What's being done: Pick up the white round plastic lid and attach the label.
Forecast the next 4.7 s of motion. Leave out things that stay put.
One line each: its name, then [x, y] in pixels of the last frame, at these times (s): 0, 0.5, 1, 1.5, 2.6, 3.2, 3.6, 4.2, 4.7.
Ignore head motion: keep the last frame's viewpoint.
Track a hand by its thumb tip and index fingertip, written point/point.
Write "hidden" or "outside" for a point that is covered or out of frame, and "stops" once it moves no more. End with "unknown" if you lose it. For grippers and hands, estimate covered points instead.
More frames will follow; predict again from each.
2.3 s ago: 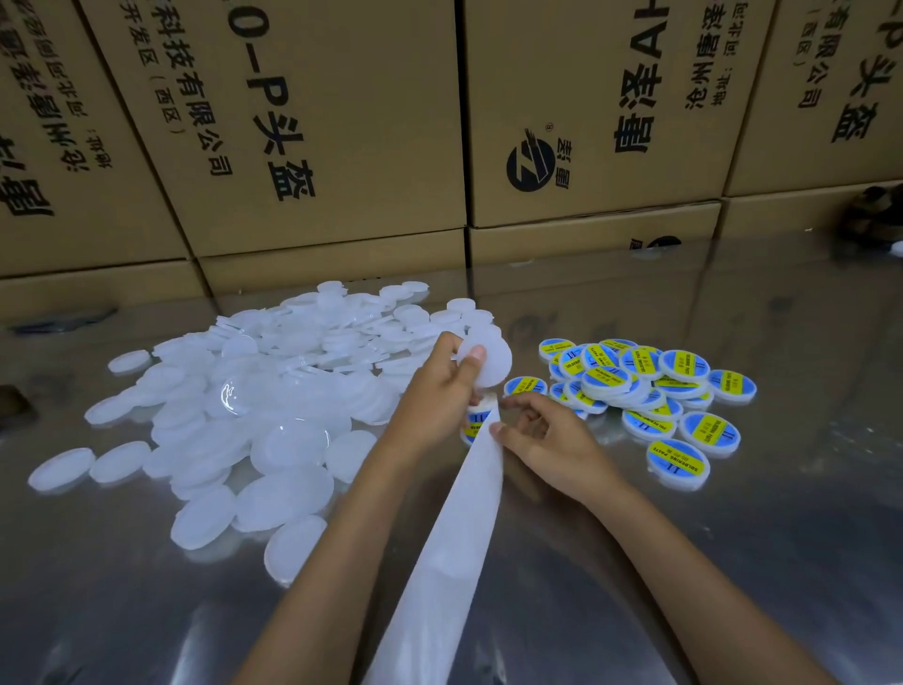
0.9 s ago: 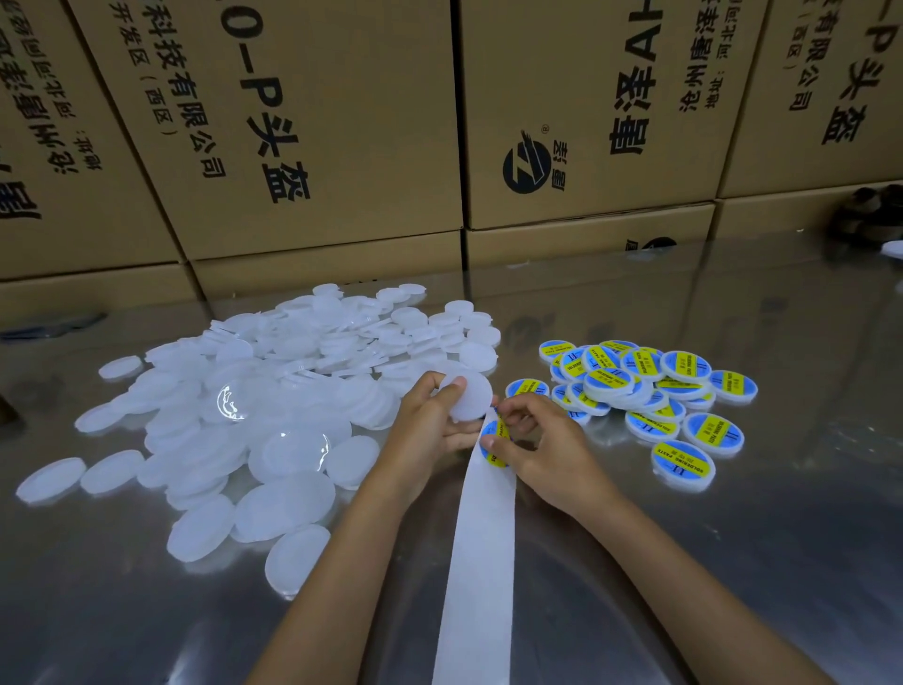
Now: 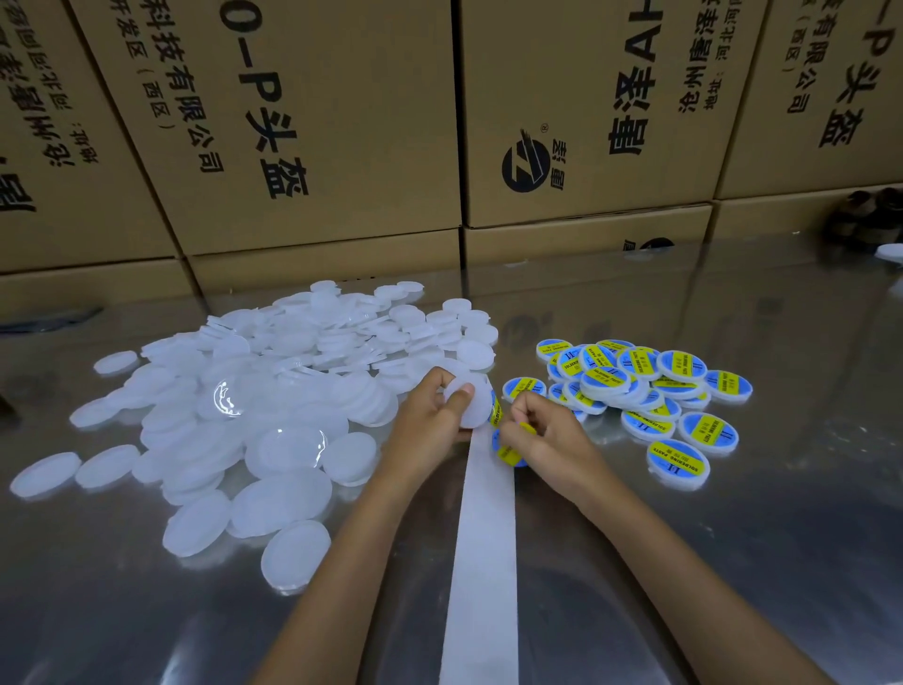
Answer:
white round plastic lid: [470, 400] [463, 381] [500, 386] [506, 385] [507, 386] [519, 402] [510, 393] [502, 391] [623, 365]
round blue and yellow label: [512, 443] [514, 395] [510, 390] [510, 385] [507, 386] [519, 402] [510, 393] [502, 391] [623, 364]
left hand: [465, 382]/[463, 398] [456, 376]/[465, 350] [475, 387]/[503, 354] [483, 386]/[510, 353] [483, 381]/[505, 356] [494, 376]/[531, 367] [489, 374]/[516, 358] [508, 405]/[506, 360] [460, 372]/[466, 354]
right hand: [502, 432]/[524, 432] [512, 397]/[531, 385] [500, 393]/[528, 380] [498, 390]/[527, 379] [495, 394]/[549, 417] [511, 384]/[560, 430] [496, 395]/[550, 423] [514, 377]/[532, 429] [627, 366]/[616, 382]

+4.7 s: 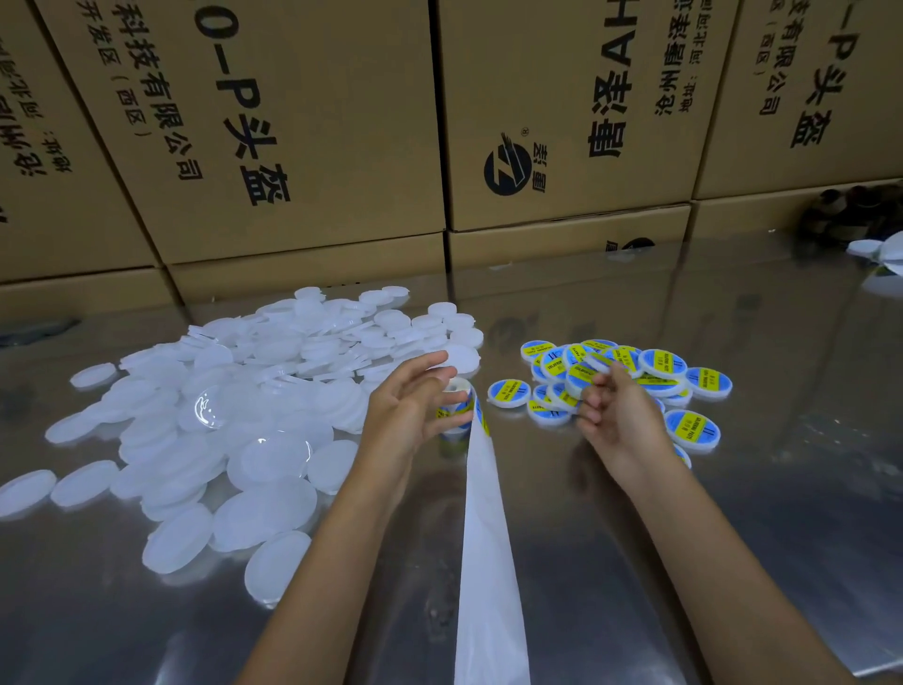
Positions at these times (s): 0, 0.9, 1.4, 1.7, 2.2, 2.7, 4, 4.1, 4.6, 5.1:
white round plastic lid: [604, 366] [648, 382] stops
white round plastic lid: hidden hidden hidden [344, 389] [469, 378] [454, 394] [444, 393] stops
label roll with trailing white backing strip: [460, 410] [460, 410] [460, 410] [460, 410] [460, 410] [460, 410] [448, 445] stops
round blue and yellow label: [604, 364] [648, 382] stops
round blue and yellow label: hidden hidden hidden hidden hidden hidden [466, 435] [467, 436] [457, 444] [453, 455]
left hand: [444, 376]/[449, 358] [366, 397]/[365, 373] [352, 405]/[346, 385] [345, 383]/[345, 375] [446, 389]/[451, 372] [455, 391]/[462, 362] [440, 389]/[450, 360] stops
right hand: [609, 366]/[598, 382] [540, 383]/[528, 396] [520, 393]/[510, 413] [518, 394]/[508, 414] [506, 364]/[473, 413] [512, 385]/[510, 403] [466, 429]/[496, 432] [469, 426]/[497, 432] [459, 437]/[483, 438] [457, 459]/[472, 457]

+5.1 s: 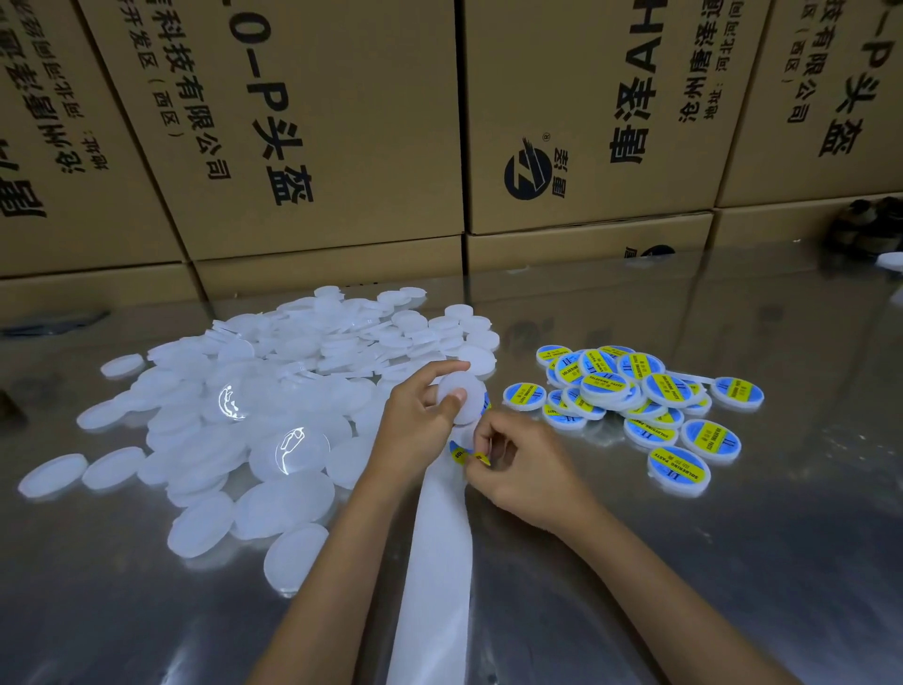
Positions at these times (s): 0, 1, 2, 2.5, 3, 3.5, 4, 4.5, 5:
white round plastic lid: [460, 397] [495, 393] [501, 391] [499, 390] [499, 391] [501, 397] [506, 402] [497, 384] [504, 383]
label roll with trailing white backing strip: [459, 441] [484, 446] stops
round blue and yellow label: [468, 455] [504, 393] [502, 391] [501, 390] [501, 391] [501, 397] [506, 402] [497, 384] [504, 383]
left hand: [456, 390]/[467, 364] [471, 384]/[501, 361] [478, 383]/[502, 361] [474, 378]/[497, 360] [477, 377]/[504, 360] [482, 371]/[509, 362] [500, 415]/[520, 374] [484, 374]/[499, 354] [503, 402]/[500, 344]
right hand: [472, 459]/[488, 457] [497, 393]/[527, 393] [483, 404]/[541, 422] [490, 398]/[535, 422] [528, 376]/[540, 421] [491, 393]/[518, 422] [526, 377]/[539, 435] [481, 408]/[523, 433] [526, 380]/[528, 431]

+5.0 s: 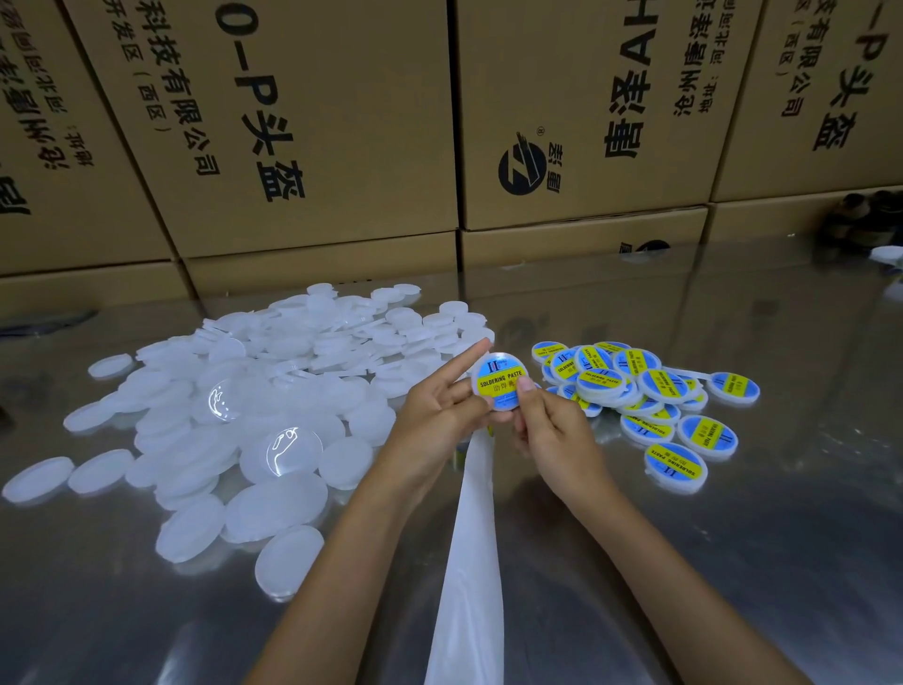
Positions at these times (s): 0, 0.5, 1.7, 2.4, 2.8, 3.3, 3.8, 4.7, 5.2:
white round plastic lid: [499, 381] [499, 397] [550, 361] [615, 375] stops
white round plastic lid: hidden hidden hidden hidden hidden hidden [381, 377] [465, 381] [433, 386]
label roll with trailing white backing strip: [477, 439] [477, 439] [477, 439] [477, 439] [477, 439] [477, 439] [477, 439] [477, 439] [469, 413]
round blue and yellow label: [499, 381] [499, 397] [550, 361] [616, 375] [616, 375] [616, 375] [616, 375] hidden hidden
left hand: [498, 401]/[495, 341] [484, 377]/[502, 361] [461, 380]/[464, 356] [359, 396]/[367, 386] [377, 411]/[362, 385] [360, 400]/[361, 395] [366, 368]/[375, 363] [467, 384]/[480, 349] [427, 388]/[445, 357]
right hand: [521, 378]/[524, 430] [493, 383]/[506, 423] [560, 368]/[550, 405] [584, 391]/[575, 393] [571, 397]/[558, 397] [559, 403]/[546, 404] [543, 400]/[528, 410] [508, 383]/[499, 416] [477, 425]/[474, 387]

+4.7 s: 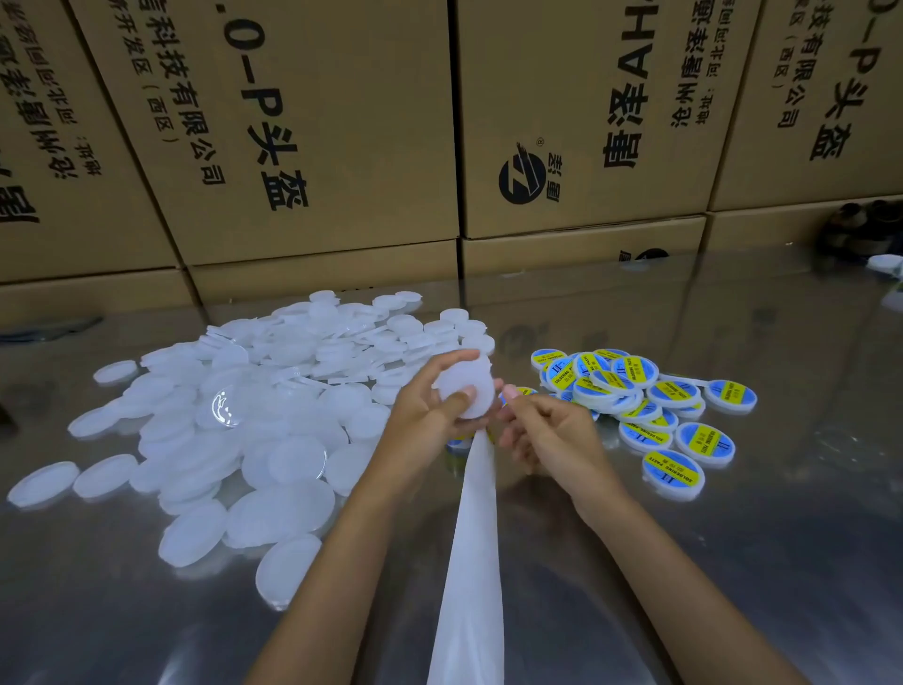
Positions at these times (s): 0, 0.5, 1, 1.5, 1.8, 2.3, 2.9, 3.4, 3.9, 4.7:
white round plastic lid: [464, 387] [433, 392] [447, 392] [449, 396] [449, 398] [445, 396] [459, 393] [480, 396] [485, 397] [497, 402]
label roll with trailing white backing strip: [467, 438] [468, 418] [462, 444] [465, 431] [464, 427] [465, 422] [470, 450] stops
round blue and yellow label: hidden hidden [477, 438] [479, 444] [468, 456] [489, 458] [498, 406] [486, 399] [488, 399] [497, 402]
left hand: [467, 391]/[480, 356] [427, 395]/[445, 364] [460, 409]/[463, 363] [464, 412]/[466, 369] [463, 416]/[463, 374] [462, 413]/[461, 375] [436, 375]/[474, 359] [461, 379]/[489, 360] [470, 380]/[493, 364] [488, 396]/[508, 368]
right hand: [507, 390]/[498, 422] [476, 431]/[474, 393] [466, 447]/[485, 431] [465, 453]/[499, 441] [477, 457]/[484, 447] [502, 455]/[503, 451] [490, 402]/[513, 393] [473, 399]/[503, 388] [475, 396]/[504, 385] [519, 371]/[523, 425]

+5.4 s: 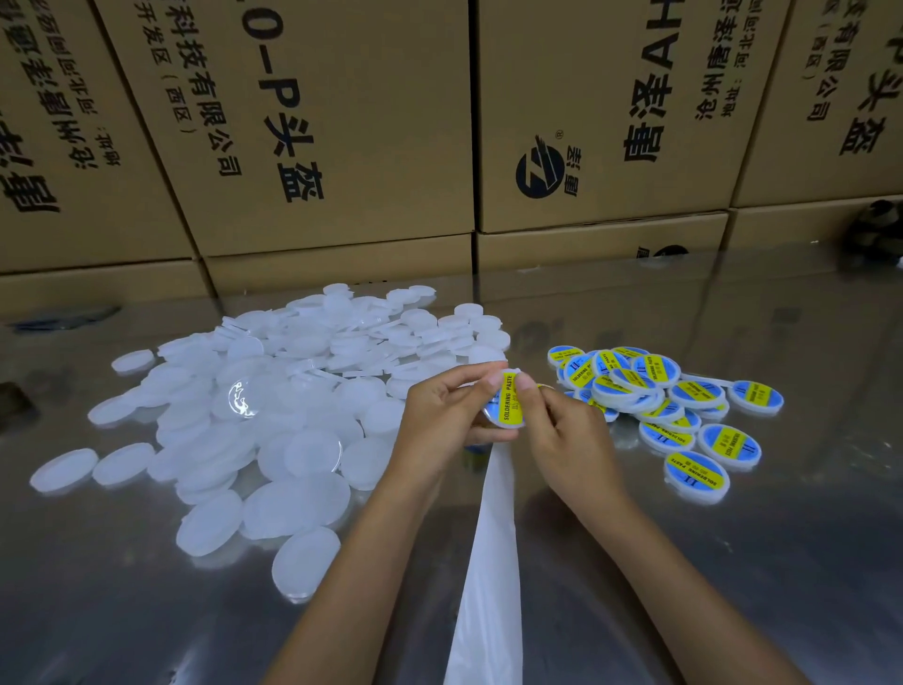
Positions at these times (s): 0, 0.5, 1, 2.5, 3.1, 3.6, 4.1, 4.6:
white round plastic lid: [506, 398] [499, 406] [515, 388] [604, 379] stops
white round plastic lid: hidden hidden hidden [446, 409] [467, 420] [473, 418] [477, 414] [488, 402]
label roll with trailing white backing strip: [495, 452] [495, 452] [495, 452] [495, 452] [493, 411] [486, 409] [486, 442] [468, 451]
round blue and yellow label: [506, 398] [499, 406] [515, 388] [604, 379] stops
round blue and yellow label: hidden hidden hidden hidden hidden [498, 440] [499, 444] [482, 450]
left hand: [501, 376]/[509, 366] [509, 382]/[505, 374] [504, 405]/[511, 351] [449, 389]/[455, 396] [472, 399]/[479, 399] [477, 398]/[492, 400] [480, 395]/[492, 401] [484, 379]/[498, 402]
right hand: [520, 380]/[539, 435] [519, 379]/[527, 436] [528, 381]/[531, 439] [517, 419]/[502, 383] [490, 433]/[502, 402] [481, 445]/[509, 420] [481, 437]/[526, 437] [482, 457]/[504, 446]

